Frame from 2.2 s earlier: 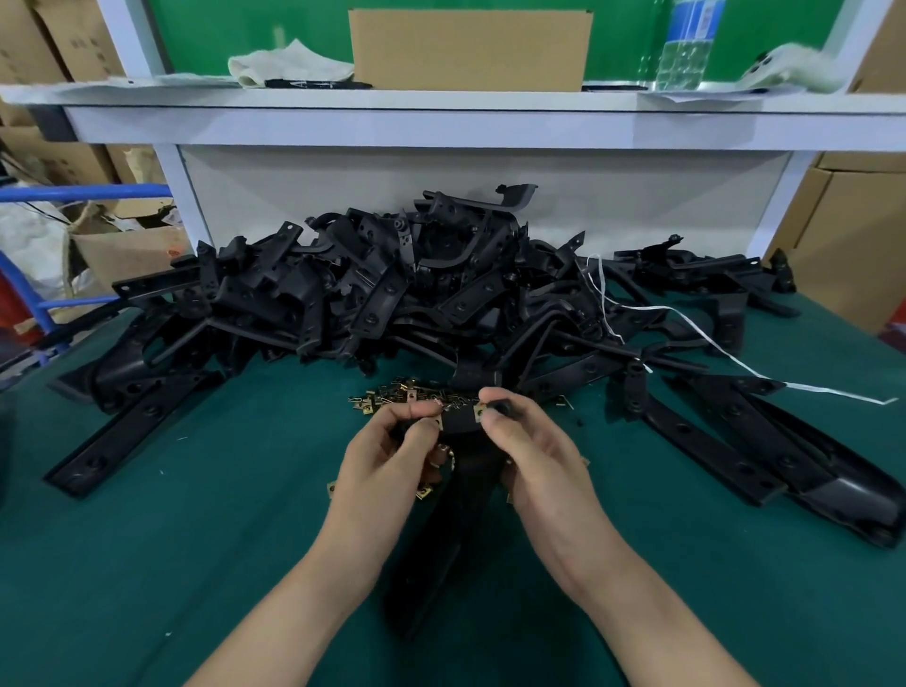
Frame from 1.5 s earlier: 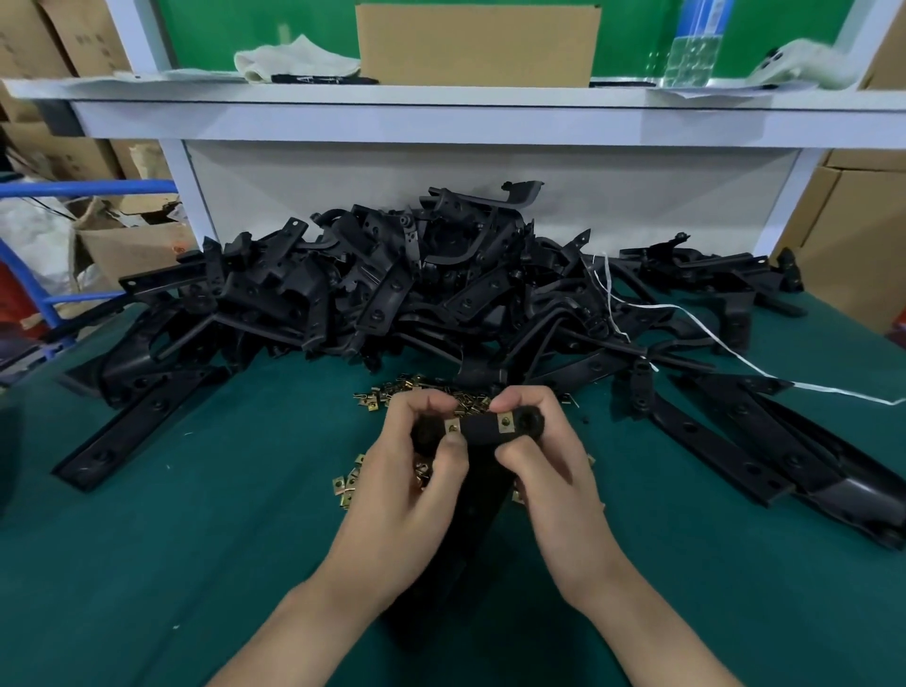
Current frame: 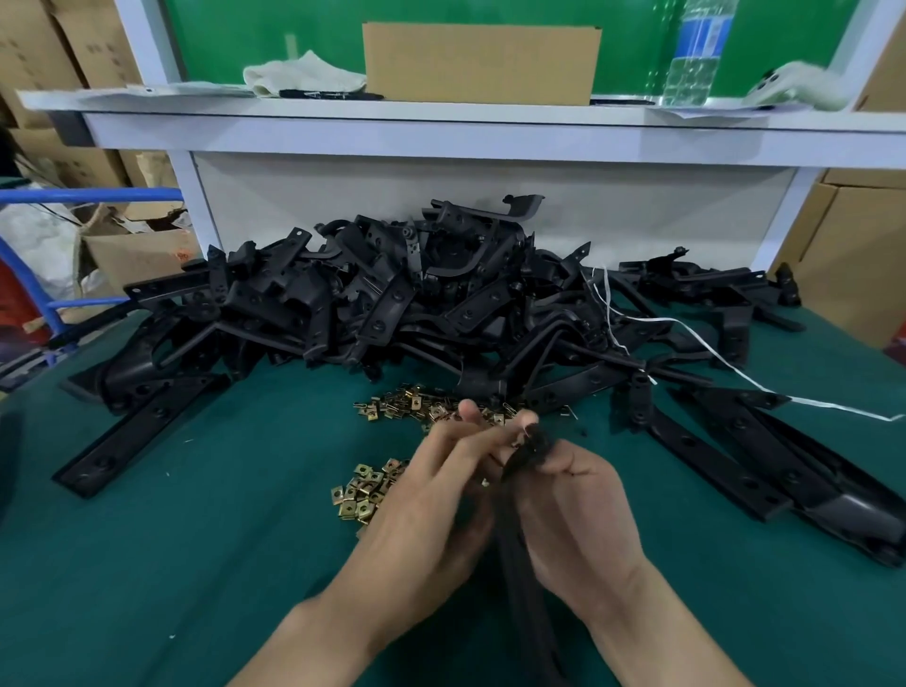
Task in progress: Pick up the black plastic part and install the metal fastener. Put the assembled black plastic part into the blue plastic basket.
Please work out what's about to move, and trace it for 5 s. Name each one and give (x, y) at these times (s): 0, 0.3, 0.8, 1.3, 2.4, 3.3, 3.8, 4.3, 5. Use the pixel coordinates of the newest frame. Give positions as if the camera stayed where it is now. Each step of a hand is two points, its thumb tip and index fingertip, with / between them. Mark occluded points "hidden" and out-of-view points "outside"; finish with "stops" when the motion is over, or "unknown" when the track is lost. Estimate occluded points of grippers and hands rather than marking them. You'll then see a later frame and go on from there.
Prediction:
black plastic bracket with brass clips: (515, 538) (504, 542) (456, 517) (505, 500) (489, 364) outside hidden hidden hidden
left hand: (495, 497)/(528, 429) (496, 507)/(530, 441) (441, 498)/(461, 425) (434, 463)/(439, 398) (469, 434)/(461, 421) (777, 554)/(842, 665) outside (719, 604)/(668, 514) (437, 431)/(417, 400)
right hand: (514, 454)/(471, 414) (511, 462)/(498, 422) (475, 450)/(483, 396) (482, 444)/(495, 407) (489, 432)/(474, 430) outside/(796, 641) unknown

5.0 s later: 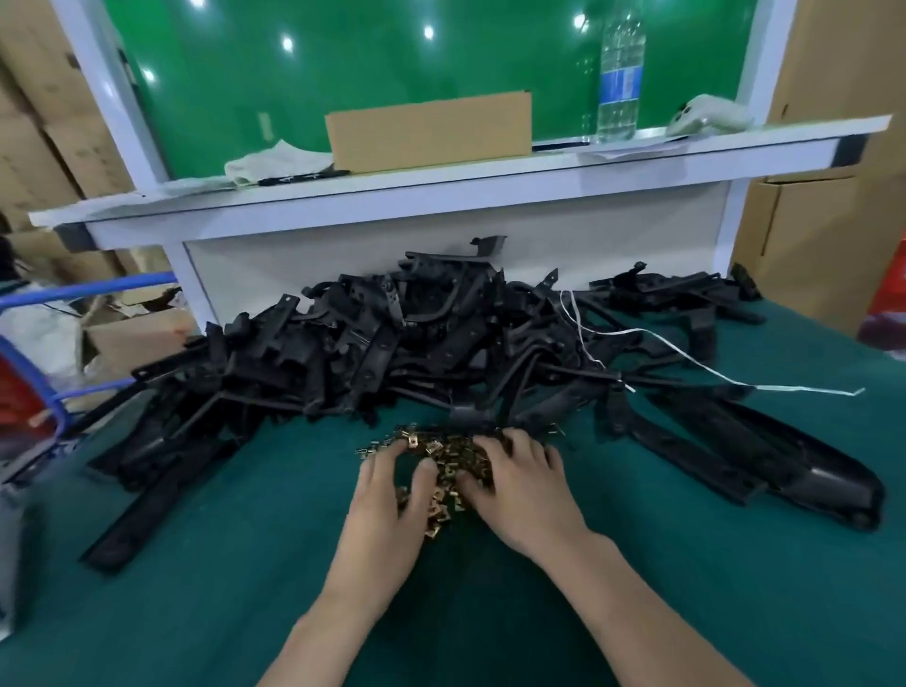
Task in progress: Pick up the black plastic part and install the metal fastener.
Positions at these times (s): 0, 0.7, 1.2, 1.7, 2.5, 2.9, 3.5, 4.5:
black plastic bracket: (374, 361) (338, 305) (541, 426) (565, 457) (563, 481) (541, 500) (526, 507) (528, 508)
left hand: (428, 464)/(410, 438) (318, 308)/(334, 310) (523, 509)/(519, 479) (451, 523)/(420, 451) (430, 491)/(432, 489) (403, 457)/(409, 456) (429, 452)/(433, 435) (420, 449)/(420, 444)
right hand: (459, 470)/(477, 433) (469, 464)/(474, 438) (562, 388)/(536, 391) (550, 410)/(546, 391) (585, 379)/(525, 420) (543, 390)/(499, 438) (514, 395)/(483, 437) (518, 399)/(480, 446)

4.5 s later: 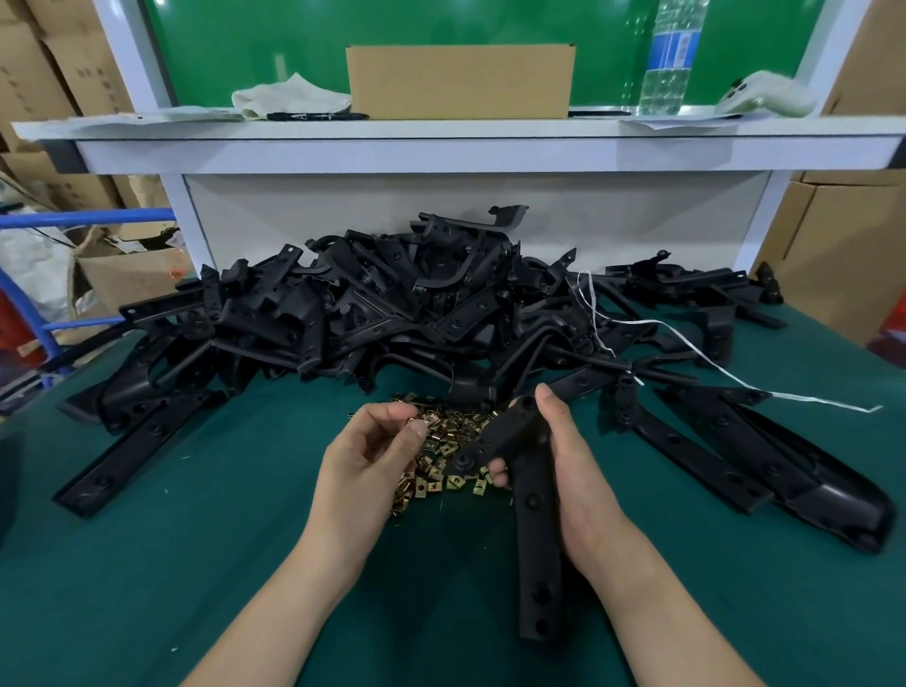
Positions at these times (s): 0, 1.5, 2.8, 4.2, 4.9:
black plastic bracket: (532, 499) (532, 498) (527, 531) stops
brass clip fastener: (419, 419) (426, 419) (460, 437) (460, 441) (462, 448)
left hand: (420, 422)/(421, 417) (428, 424)/(443, 399) (448, 435)/(469, 430) (443, 430)/(459, 459) (445, 434)/(458, 458)
right hand: (533, 382)/(484, 426) (534, 377)/(489, 421) (493, 404)/(446, 453) (489, 407)/(445, 448) (486, 408)/(443, 468)

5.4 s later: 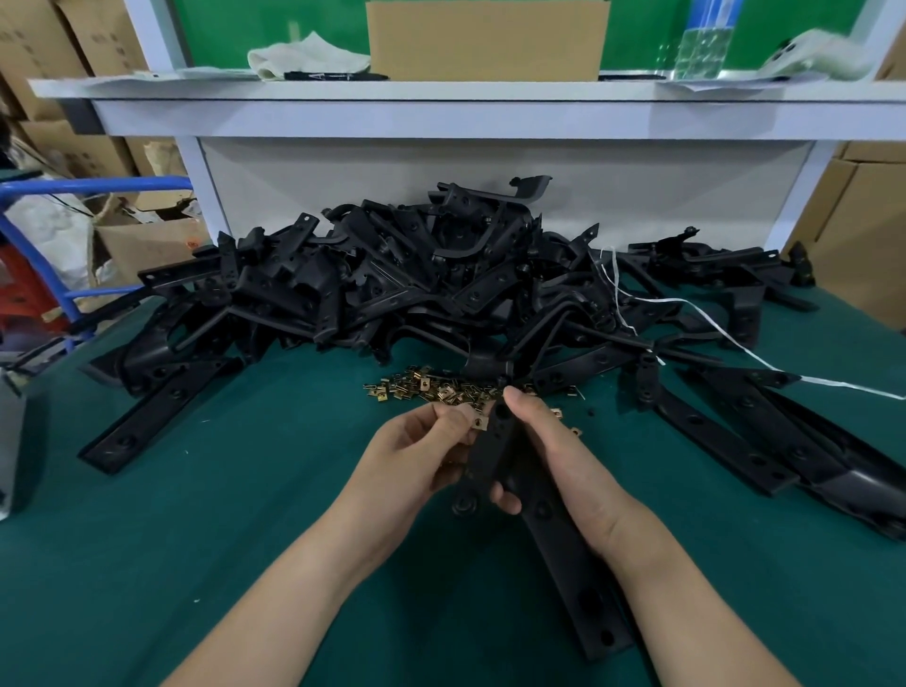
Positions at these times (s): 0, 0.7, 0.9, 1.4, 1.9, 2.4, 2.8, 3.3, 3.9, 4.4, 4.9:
black plastic bracket: (542, 507) (537, 489) (520, 493) (512, 496) (509, 498) (503, 497) (512, 482) (521, 481) (558, 472) stops
brass clip fastener: (480, 421) (501, 390) (489, 390) (490, 399) (494, 404) (504, 407) (526, 395) (537, 395) (570, 385) (587, 385) (581, 386)
left hand: (469, 405)/(476, 437) (502, 423)/(502, 394) (505, 428)/(490, 374) (498, 430)/(492, 393) (498, 430)/(493, 399) (503, 432)/(500, 396) (497, 432)/(472, 406) (476, 423)/(476, 405) (450, 442)/(437, 416) (446, 440)/(442, 430) (437, 427)/(440, 410)
right hand: (498, 383)/(448, 438) (524, 362)/(489, 399) (515, 371)/(477, 383) (510, 379)/(475, 390) (514, 377)/(477, 392) (521, 371)/(492, 394) (545, 368)/(508, 390) (554, 364)/(523, 392) (584, 359)/(549, 382) (608, 345)/(567, 379) (593, 346)/(563, 381)

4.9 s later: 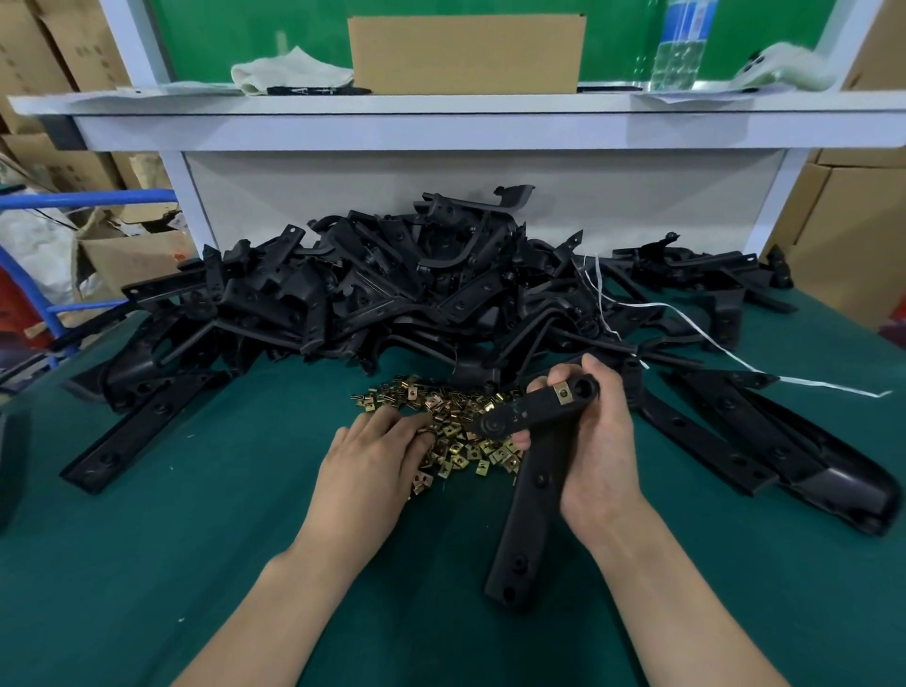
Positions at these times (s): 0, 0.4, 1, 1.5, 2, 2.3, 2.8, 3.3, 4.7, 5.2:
brass clip fastener: hidden (421, 402) (492, 359) (493, 363) (493, 354) (489, 359) (505, 382) (511, 385) (511, 395) (515, 396)
left hand: (425, 436)/(427, 418) (407, 400)/(434, 389) (482, 348)/(501, 348) (481, 362)/(501, 355) (479, 362)/(500, 348) (480, 353)/(495, 352) (500, 374)/(510, 374) (506, 378)/(513, 381) (506, 385)/(514, 387) (511, 385)/(519, 388)
right hand: (574, 353)/(545, 388) (571, 358)/(545, 391) (583, 355)/(557, 387) (579, 357)/(555, 388) (578, 357)/(552, 387) (587, 346)/(546, 385) (547, 360)/(537, 378) (544, 360)/(533, 379) stops

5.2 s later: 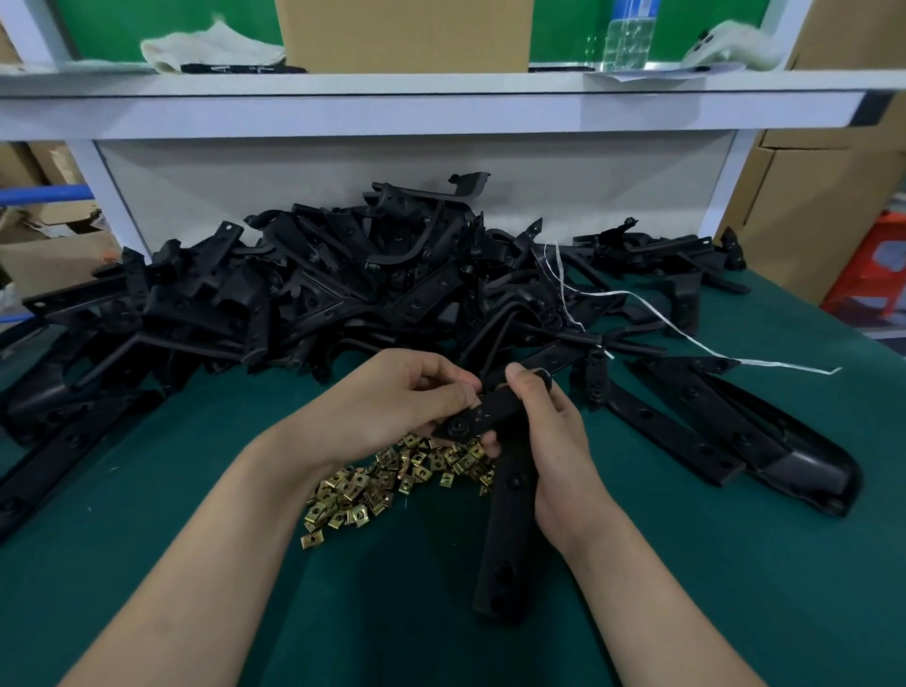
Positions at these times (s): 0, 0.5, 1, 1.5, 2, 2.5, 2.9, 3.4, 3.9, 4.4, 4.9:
black plastic bracket: (512, 479) (519, 479) (523, 480) (527, 457) (497, 424) (469, 418) (468, 420) (468, 422) (467, 421) (462, 418) (458, 419)
brass clip fastener: hidden hidden hidden (555, 375) (550, 371) (504, 352) (506, 354) (507, 354) (507, 354) (511, 357) (504, 352)
brass clip fastener: (476, 402) (482, 402) (487, 406) (510, 378) (500, 359) (456, 349) (458, 351) (460, 360) (459, 361) (461, 362) (455, 351)
left hand: (470, 391)/(480, 393) (483, 387)/(491, 391) (488, 391)/(495, 394) (523, 411)/(516, 373) (506, 387)/(505, 341) (465, 376)/(461, 338) (465, 380)/(460, 339) (466, 378)/(459, 355) (467, 378)/(454, 355) (469, 382)/(456, 360) (461, 370)/(455, 345)
right hand: (499, 363)/(498, 389) (505, 364)/(504, 390) (508, 368)/(509, 394) (556, 352)/(522, 372) (577, 345)/(530, 365) (492, 375)/(501, 342) (496, 379)/(500, 348) (496, 377)/(501, 348) (495, 378)/(500, 349) (493, 380)/(498, 348) (491, 381)/(491, 345)

